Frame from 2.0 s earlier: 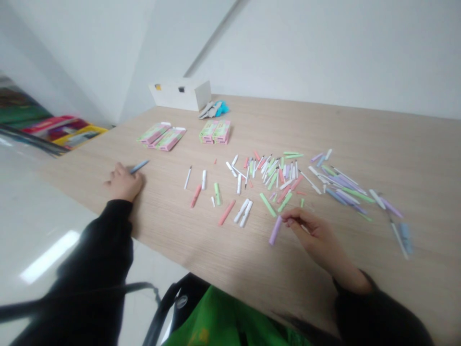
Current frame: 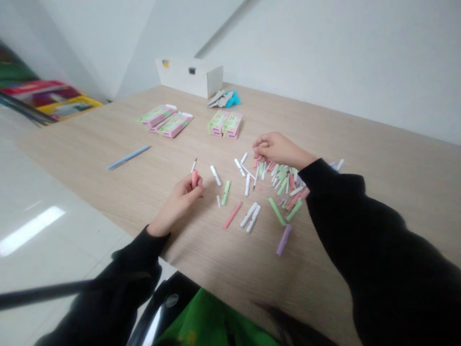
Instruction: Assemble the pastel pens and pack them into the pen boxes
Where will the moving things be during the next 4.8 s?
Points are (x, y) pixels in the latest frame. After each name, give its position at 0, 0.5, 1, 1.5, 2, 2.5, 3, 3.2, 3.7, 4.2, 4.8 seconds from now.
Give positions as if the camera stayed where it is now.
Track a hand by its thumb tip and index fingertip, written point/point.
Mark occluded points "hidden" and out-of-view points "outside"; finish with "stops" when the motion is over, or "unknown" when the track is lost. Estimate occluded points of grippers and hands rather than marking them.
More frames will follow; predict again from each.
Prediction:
pink pen barrel: (194, 180) (206, 182) (213, 184) (267, 223) (268, 220) (271, 226) (273, 236) (280, 237) (291, 248) (290, 247) (295, 240)
left hand: (208, 187)/(199, 190) (218, 186)/(211, 193) (226, 186)/(219, 196) (283, 224)/(273, 241) (279, 223)/(271, 238) (284, 229)/(275, 244) (291, 241)/(271, 256) (299, 248)/(283, 257) (294, 246)/(294, 264) (295, 245)/(293, 263) (298, 245)/(297, 236)
right hand: (257, 150)/(251, 151) (256, 165)/(249, 165) (250, 167)/(247, 169) (286, 232)/(281, 239) (303, 249)/(296, 223) (296, 248)/(293, 256) (289, 252)/(286, 242) (293, 243)/(291, 249) (305, 242)/(300, 248) (302, 240)/(291, 238) (315, 234)/(307, 228)

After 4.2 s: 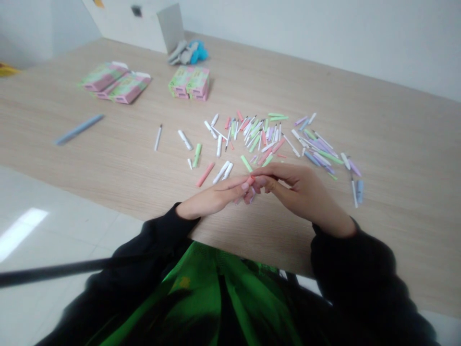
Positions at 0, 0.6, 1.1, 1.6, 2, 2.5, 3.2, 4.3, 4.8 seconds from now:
pink pen barrel: (247, 185) (246, 174) (242, 179) (237, 172) (221, 163) (165, 159) (167, 162) stops
pink pen barrel: (205, 174) (205, 174) (205, 174) (205, 174) (205, 174) (205, 174) (208, 171) (244, 175) (244, 178)
left hand: (254, 184)/(255, 201) (253, 181)/(257, 177) (249, 180)/(246, 182) (242, 175)/(240, 175) (225, 164)/(221, 165) (169, 155)/(162, 160) (210, 170)/(199, 175) (242, 177)/(231, 179) (244, 180)/(235, 182)
right hand: (259, 178)/(251, 179) (272, 173)/(267, 170) (255, 184)/(248, 179) (256, 185)/(251, 184) (264, 178)/(258, 179) (266, 178)/(261, 179) (266, 178)/(262, 179) (270, 179)/(263, 177) (271, 180)/(264, 179)

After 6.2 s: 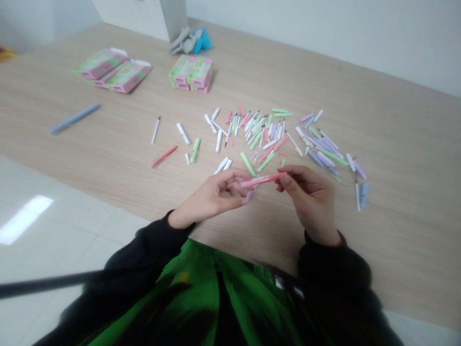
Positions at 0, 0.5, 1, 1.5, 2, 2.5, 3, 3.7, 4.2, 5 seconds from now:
pink pen barrel: (260, 180) (254, 185) (220, 168) (221, 166) (223, 168) (228, 171) (229, 171) (218, 169) (218, 168) (223, 172)
white pen refill: hidden hidden hidden hidden hidden (258, 121) (245, 140) (222, 147) (225, 145) (233, 152)
left hand: (251, 202)/(253, 183) (249, 191)/(251, 192) (222, 176)/(225, 172) (221, 174)/(222, 172) (222, 175)/(223, 173) (227, 177)/(229, 174) (227, 179)/(232, 174) (219, 174)/(218, 180) (218, 172)/(219, 176) (223, 177)/(225, 181)
right hand: (278, 176)/(277, 170) (265, 184)/(263, 171) (286, 159)/(278, 158) (272, 134)/(269, 136) (264, 133)/(265, 132) (248, 136)/(253, 140) (239, 152)/(243, 156) (261, 132)/(253, 132) (248, 144)/(243, 146) (247, 114)/(243, 113)

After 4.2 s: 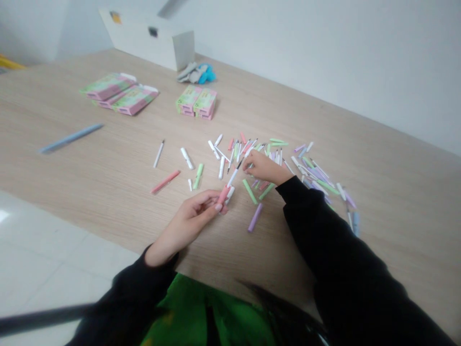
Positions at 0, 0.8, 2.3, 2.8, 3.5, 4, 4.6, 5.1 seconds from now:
pink pen barrel: (223, 197) (227, 201) (242, 209) (250, 205) (252, 208) (254, 203) (239, 196) (229, 191)
white pen refill: (233, 177) (239, 184) (274, 186) (275, 186) (269, 208) (262, 201) (245, 189) (236, 180)
left hand: (225, 204)/(225, 207) (229, 209)/(230, 211) (247, 209)/(256, 218) (251, 206)/(266, 213) (260, 210)/(256, 219) (265, 205)/(263, 211) (249, 193)/(233, 212) (237, 186)/(227, 207)
right hand: (248, 170)/(243, 171) (261, 158)/(257, 156) (290, 161)/(283, 174) (293, 168)/(289, 176) (291, 211)/(292, 218) (263, 204)/(265, 205) (306, 182)/(302, 173) (284, 173)/(278, 176)

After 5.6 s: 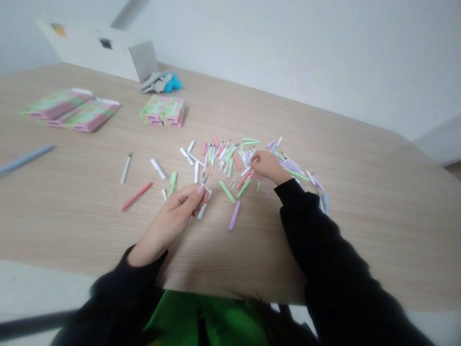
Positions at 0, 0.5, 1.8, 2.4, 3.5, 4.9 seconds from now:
pink pen barrel: (200, 192) (203, 194) (219, 205) (220, 211) (208, 215) (219, 207)
pink pen tip section: hidden (244, 152) (232, 188) (240, 194) (239, 196) (239, 199)
left hand: (205, 186)/(202, 207) (209, 188)/(208, 208) (225, 209)/(232, 211) (227, 219)/(233, 219) (217, 205)/(214, 226) (222, 205)/(222, 215)
right hand: (252, 163)/(251, 164) (236, 155)/(237, 160) (224, 200)/(225, 196) (228, 208)/(226, 204) (229, 204)/(230, 203) (227, 203)/(231, 204)

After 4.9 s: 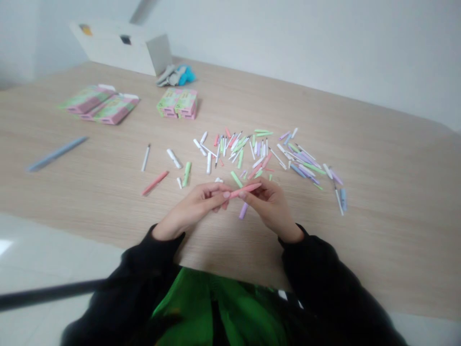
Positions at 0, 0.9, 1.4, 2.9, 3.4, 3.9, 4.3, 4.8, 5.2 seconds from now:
pink pen barrel: (230, 195) (235, 196) (133, 166) hidden hidden (92, 149) stops
pink pen tip section: (251, 188) (255, 186) (148, 152) hidden hidden (101, 139) stops
purple pen barrel: hidden hidden hidden hidden (313, 170) (312, 159) (279, 186) (290, 201) (288, 195)
left hand: (234, 193)/(233, 203) (237, 195)/(229, 211) (136, 165)/(138, 168) unknown
right hand: (239, 191)/(243, 192) (241, 191)/(245, 194) (239, 194)/(239, 184) (281, 185)/(273, 183) (312, 175)/(310, 174) (311, 169)/(308, 166) (286, 190)/(280, 179) (297, 203)/(296, 204) (287, 192)/(287, 191)

